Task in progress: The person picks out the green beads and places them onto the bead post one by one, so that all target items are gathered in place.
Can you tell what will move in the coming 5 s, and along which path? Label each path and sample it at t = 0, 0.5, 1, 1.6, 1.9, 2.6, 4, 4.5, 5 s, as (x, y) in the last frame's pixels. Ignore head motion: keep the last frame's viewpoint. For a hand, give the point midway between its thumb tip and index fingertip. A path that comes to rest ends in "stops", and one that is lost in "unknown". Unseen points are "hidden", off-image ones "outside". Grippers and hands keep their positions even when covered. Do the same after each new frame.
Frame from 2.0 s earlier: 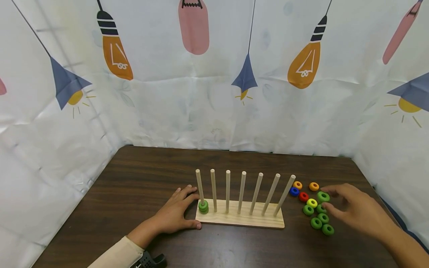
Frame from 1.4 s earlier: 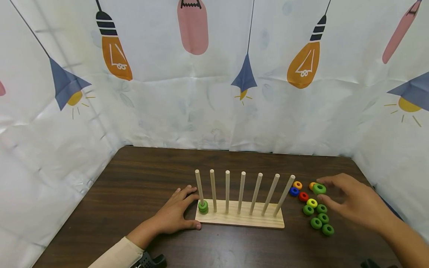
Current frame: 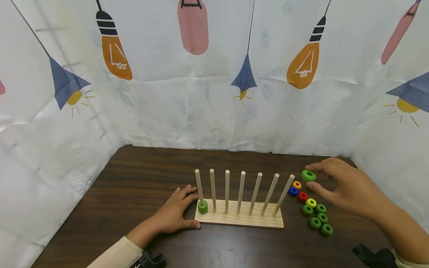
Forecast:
green wooden bead: (308, 176) (305, 173) (300, 172) (290, 172) (286, 172) (275, 172) (252, 172) (246, 171) (238, 170)
right hand: (299, 181) (296, 177) (291, 174) (281, 176) (277, 175) (265, 175) (243, 174) (237, 174) (229, 172)

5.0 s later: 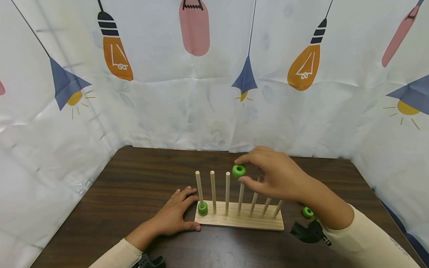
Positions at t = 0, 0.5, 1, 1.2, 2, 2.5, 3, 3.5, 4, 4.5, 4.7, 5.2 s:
green wooden bead: (239, 171) (231, 171) (224, 171) (221, 170) (210, 169) (199, 171) (197, 179) (202, 203) stops
right hand: (229, 174) (222, 174) (214, 174) (211, 173) (200, 173) (188, 174) (188, 174) (224, 164) (262, 163) (290, 167) (299, 173) (309, 194)

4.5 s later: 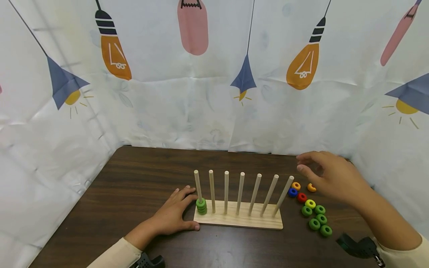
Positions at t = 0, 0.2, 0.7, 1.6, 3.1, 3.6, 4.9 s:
green wooden bead: (320, 210) (320, 210) (320, 210) (319, 210) (323, 195) (319, 189) (312, 177)
right hand: (289, 166) (297, 172) (308, 193) (313, 214) (313, 198) (310, 193) (303, 183)

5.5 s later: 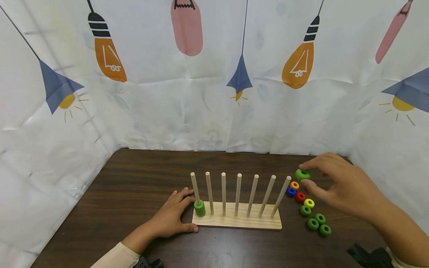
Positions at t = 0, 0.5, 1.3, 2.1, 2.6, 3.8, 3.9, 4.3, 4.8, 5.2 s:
green wooden bead: (302, 175) (297, 174) (287, 174) (276, 174) (268, 174) (248, 173) (246, 173) (242, 172) (233, 172) (226, 172)
right hand: (295, 179) (287, 177) (277, 177) (267, 178) (259, 178) (239, 177) (238, 177) (233, 178) (225, 177) (217, 178)

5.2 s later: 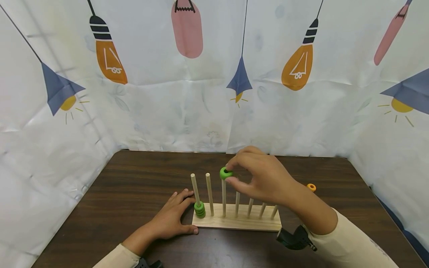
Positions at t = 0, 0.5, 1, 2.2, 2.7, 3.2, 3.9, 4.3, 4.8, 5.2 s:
green wooden bead: (226, 173) (217, 173) (210, 171) (191, 173) (198, 202) stops
right hand: (217, 179) (208, 178) (201, 175) (182, 177) (201, 171) (243, 161) (286, 167) (292, 183) (295, 207) (296, 215)

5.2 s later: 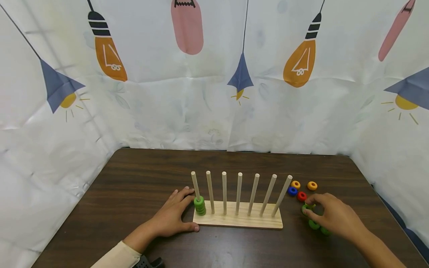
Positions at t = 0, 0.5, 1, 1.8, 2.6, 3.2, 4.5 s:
green wooden bead: (306, 208) (307, 209) (306, 209) (303, 197) (303, 184) (303, 177) (292, 173)
right hand: (297, 213) (299, 214) (297, 213) (294, 201) (295, 190) (294, 183) (282, 176)

